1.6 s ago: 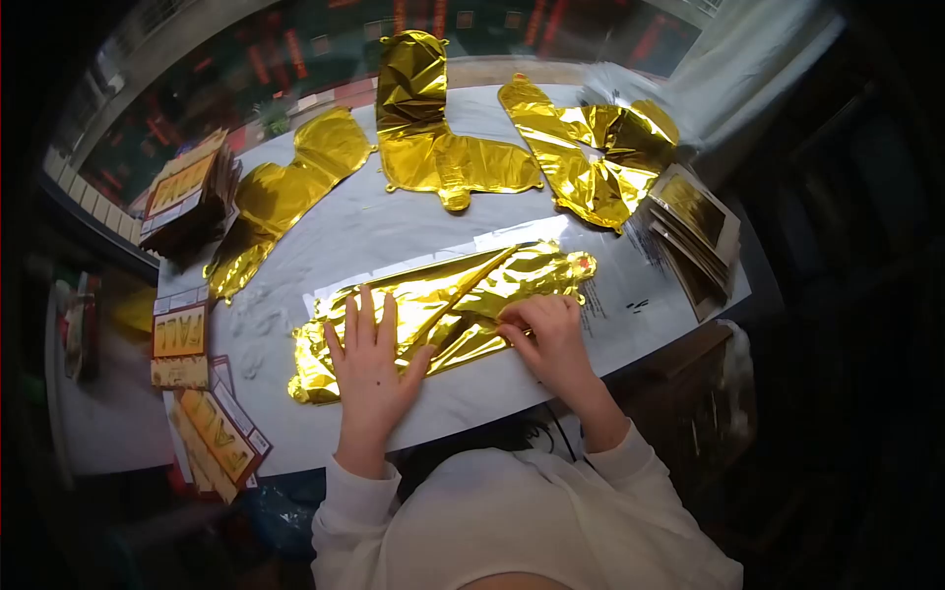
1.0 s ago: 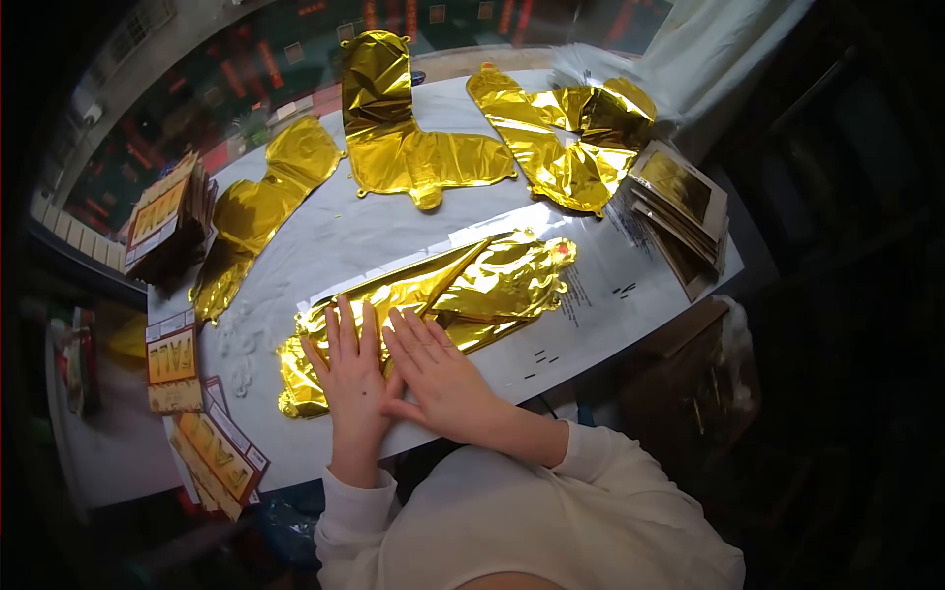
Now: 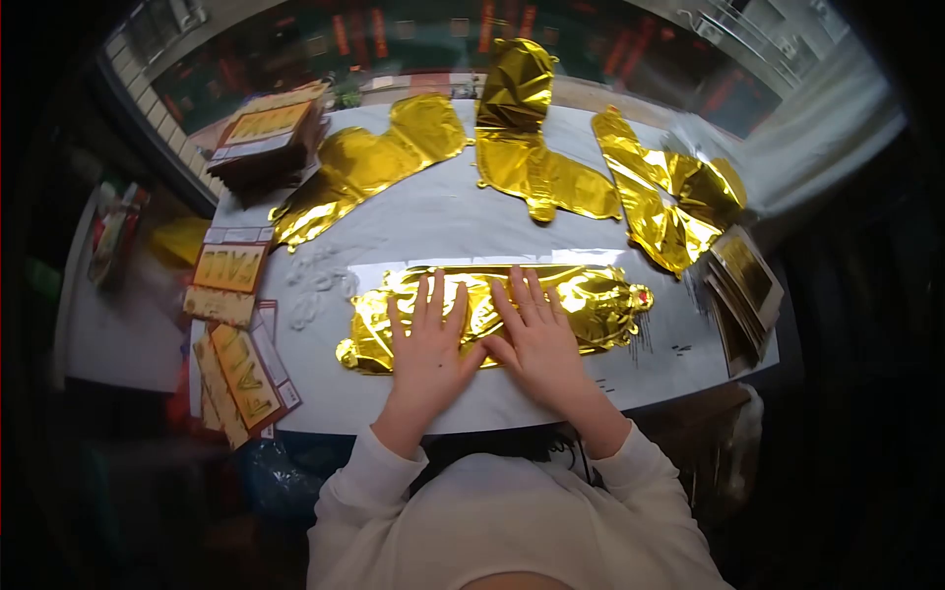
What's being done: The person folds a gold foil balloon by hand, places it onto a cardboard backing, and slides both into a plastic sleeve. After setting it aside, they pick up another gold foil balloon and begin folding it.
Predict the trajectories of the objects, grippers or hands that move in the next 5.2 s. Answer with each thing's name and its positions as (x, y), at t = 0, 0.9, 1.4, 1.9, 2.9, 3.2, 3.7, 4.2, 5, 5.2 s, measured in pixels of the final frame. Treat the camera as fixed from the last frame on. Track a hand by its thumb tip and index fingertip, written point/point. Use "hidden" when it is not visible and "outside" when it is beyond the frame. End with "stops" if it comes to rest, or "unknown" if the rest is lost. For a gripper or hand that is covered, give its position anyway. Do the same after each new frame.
folded gold foil balloon: (487, 313) (474, 315) (481, 317) (481, 317) (456, 316) (458, 316) (513, 250) (541, 306) (450, 310) (448, 310)
FALL printed cardboard backing: (245, 378) (245, 378) (249, 429) (501, 315) (529, 315) (539, 313) (555, 310) (536, 316) stops
left hand: (484, 341)/(461, 286) (341, 400)/(344, 353) (278, 489)/(264, 472) (390, 408)/(384, 382) (342, 351)/(329, 359) (341, 348)/(330, 357) (570, 287)/(555, 287) (511, 365)/(482, 283) (442, 323)/(440, 307) (439, 326)/(428, 306)
right hand: (484, 340)/(497, 281) (490, 340)/(502, 284) (450, 416)/(435, 379) (559, 328)/(576, 270) (542, 354)/(545, 313) unknown

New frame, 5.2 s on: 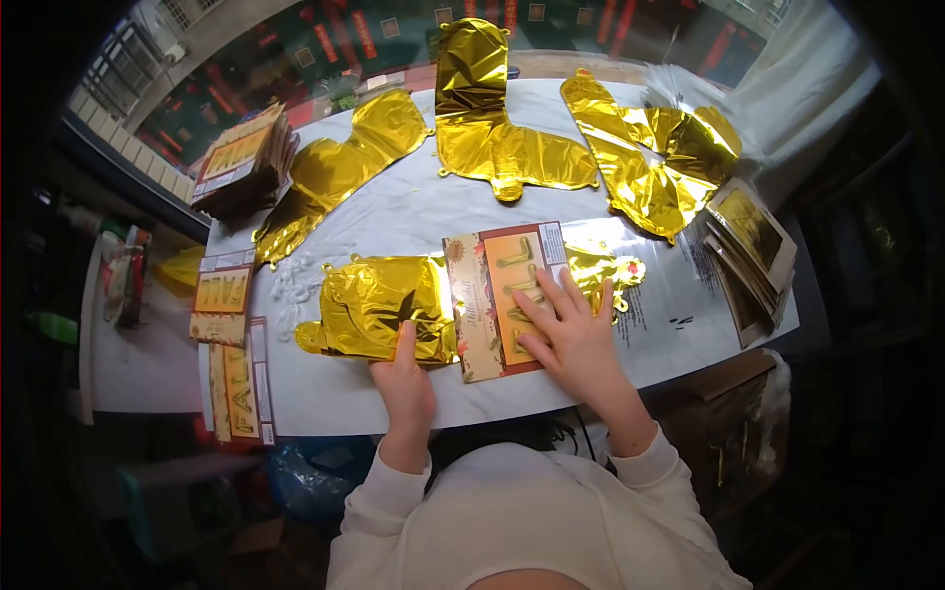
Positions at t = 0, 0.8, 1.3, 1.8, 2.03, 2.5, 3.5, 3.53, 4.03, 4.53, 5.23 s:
folded gold foil balloon: (416, 307) (543, 286) (541, 291) (546, 290) (548, 290) (547, 292) (550, 293) (551, 295) (550, 288) (605, 282) (544, 294)
FALL printed cardboard backing: (508, 301) (514, 298) (519, 305) (523, 305) (524, 304) (524, 304) (538, 384) (543, 389) (587, 306) (526, 293) (653, 269)
left hand: (407, 324)/(397, 305) (542, 332)/(529, 277) (480, 306)/(461, 253) (484, 304)/(470, 250) (488, 308)/(473, 251) (492, 307)/(474, 251) (496, 304)/(475, 250) (496, 304)/(475, 251) (446, 290)/(447, 264) (505, 319)/(493, 266) (499, 306)/(475, 252)
right hand: (522, 338)/(519, 294) (534, 345)/(530, 314) (532, 349)/(530, 315) (534, 345)/(535, 318) (533, 346)/(535, 316) (533, 348)/(533, 319) (557, 433)/(547, 407) (565, 434)/(554, 411) (589, 422)/(598, 397) (568, 355)/(546, 328) (680, 334)/(671, 299)

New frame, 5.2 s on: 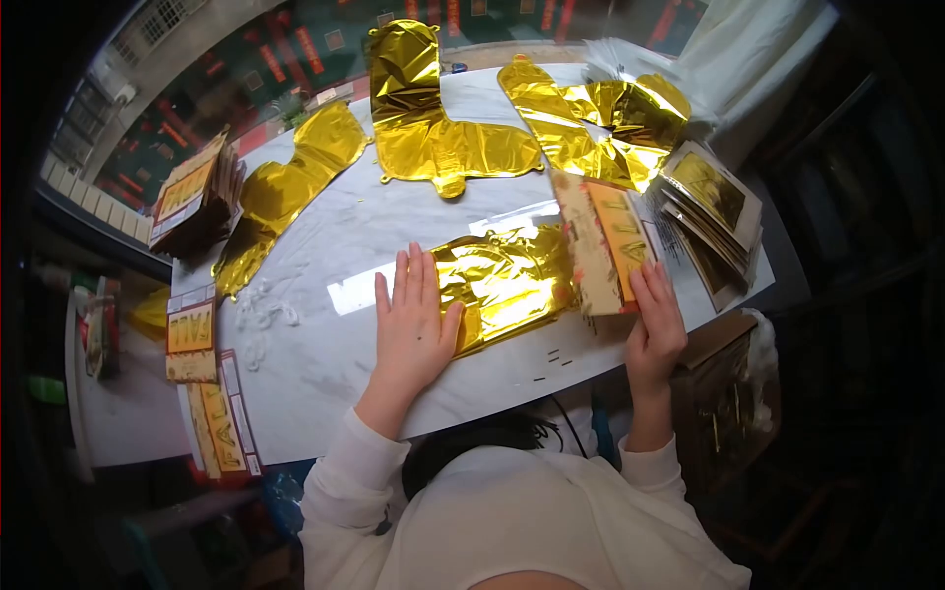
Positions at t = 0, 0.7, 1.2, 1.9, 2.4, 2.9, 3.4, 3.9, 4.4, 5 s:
folded gold foil balloon: (501, 286) (494, 284) (496, 284) (486, 288) stops
left hand: (455, 305)/(423, 254) (450, 304)/(423, 253) (444, 303)/(423, 254) (445, 313)/(437, 289) (440, 309)/(436, 304) (437, 303)/(437, 294) (436, 307)/(438, 291) (474, 358)/(448, 300) stops
right hand: (646, 307)/(631, 273) (470, 297)/(460, 262) (459, 304)/(449, 285) (462, 304)/(456, 291) (461, 302)/(464, 295) (455, 297)/(456, 286) (458, 295)/(457, 286) (459, 293)/(457, 281) (462, 270)/(449, 246) (468, 272)/(458, 244)

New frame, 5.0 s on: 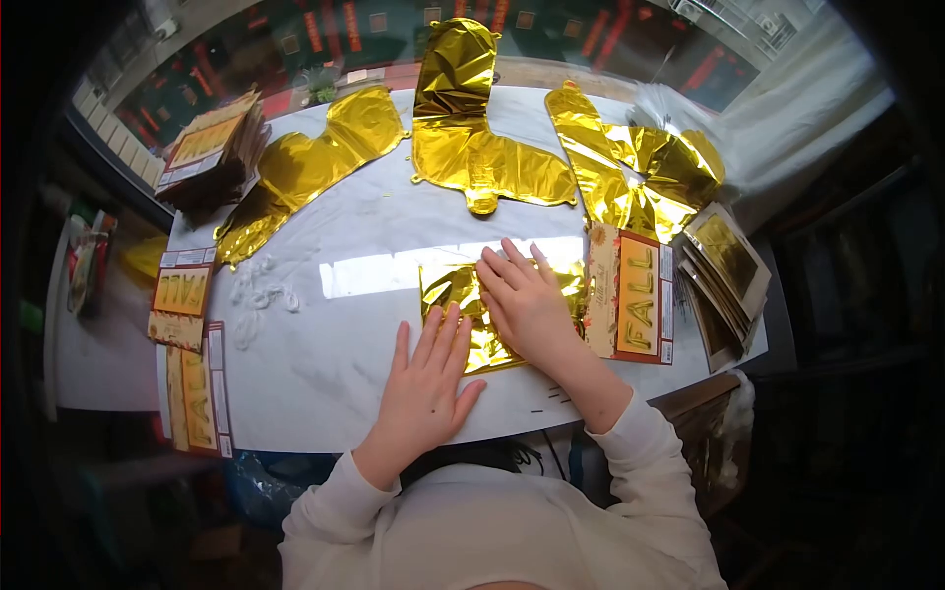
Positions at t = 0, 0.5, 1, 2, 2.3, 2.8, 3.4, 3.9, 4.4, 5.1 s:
folded gold foil balloon: (495, 311) (494, 316) (499, 314) (512, 313) (514, 314) (514, 314) (515, 313) (472, 349) (569, 292) (569, 292)
FALL printed cardboard backing: (629, 295) (629, 295) (629, 295) (629, 295) (629, 295) (629, 295) (625, 298) (524, 304) (452, 328) (471, 325)
left hand: (478, 382)/(463, 321) (477, 382)/(464, 319) (478, 381)/(463, 324) (463, 340)/(453, 278) (454, 333)/(447, 274) (454, 332)/(447, 274) (453, 332)/(446, 273) (454, 327)/(448, 277) (404, 289)/(460, 284) (443, 328)/(442, 257)
right hand: (486, 294)/(481, 263) (483, 294)/(481, 265) (459, 309)/(459, 261) (468, 312)/(459, 273) (469, 316)/(462, 272) (563, 314)/(574, 268) (617, 365)/(630, 323) (562, 398)/(574, 386) (487, 356)/(492, 314) (505, 353)/(508, 310)

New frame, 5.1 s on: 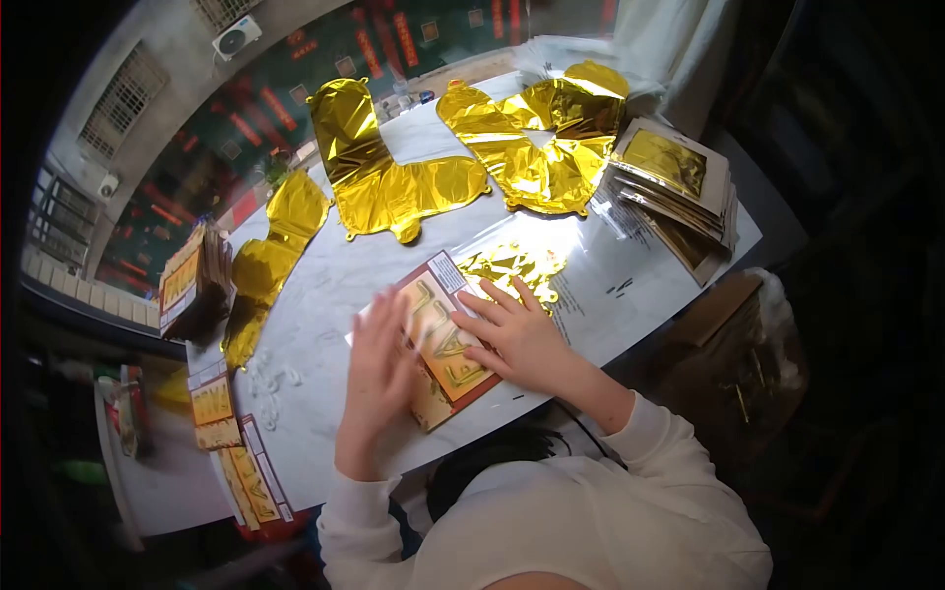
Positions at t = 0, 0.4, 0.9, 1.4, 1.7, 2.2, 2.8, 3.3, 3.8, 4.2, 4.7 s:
folded gold foil balloon: (509, 276) (509, 276) (514, 295) (516, 287) (515, 288) (514, 288) (471, 325) (461, 321) (455, 322) (441, 324) (432, 335)
FALL printed cardboard backing: (436, 339) (441, 341) (436, 343) (432, 343) (432, 345) (431, 343) (424, 352) (430, 345) (433, 342) (429, 348) (367, 419)
left hand: (399, 353)/(376, 295) (467, 376)/(460, 310) (472, 377)/(461, 309) (479, 374)/(459, 307) (479, 375)/(460, 306) (476, 376)/(457, 306) (478, 375)/(429, 278) (475, 377)/(450, 317) (475, 376)/(440, 310) (491, 416)/(442, 362) (433, 486)/(381, 444)
right hand: (470, 353)/(457, 314) (487, 319)/(477, 291) (502, 282)/(496, 239) (502, 279)/(500, 256) (487, 281)/(491, 253) (496, 271)/(503, 256) (442, 272)/(452, 287) (461, 277)/(451, 258) (449, 328)/(444, 266) stops

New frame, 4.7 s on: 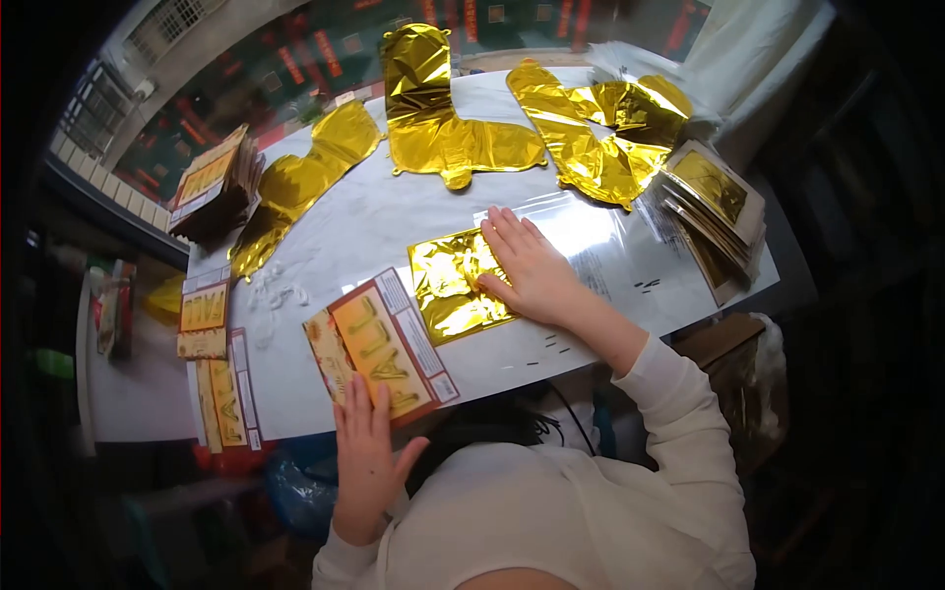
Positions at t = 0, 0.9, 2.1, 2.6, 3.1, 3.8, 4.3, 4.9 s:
folded gold foil balloon: (461, 283) (497, 266) (527, 251) (531, 245) (532, 243) (465, 265) (478, 272) (468, 272)
FALL printed cardboard backing: (378, 350) (407, 313) (455, 294) (454, 282) (454, 285) (447, 292) (453, 291) (445, 287)
left hand: (423, 440)/(381, 383) (381, 389)/(390, 334) (446, 324)/(432, 268) (467, 299)/(471, 253) (482, 303)/(486, 252) (480, 302)/(481, 249) (469, 307)/(472, 248) (476, 319)/(432, 232)
right hand: (481, 278)/(488, 220) (512, 257)/(523, 194) (531, 242)/(514, 234) (534, 222)/(525, 226) (523, 261)/(532, 245) (486, 292)/(487, 251) (501, 244)/(473, 240) (467, 267)/(466, 218)

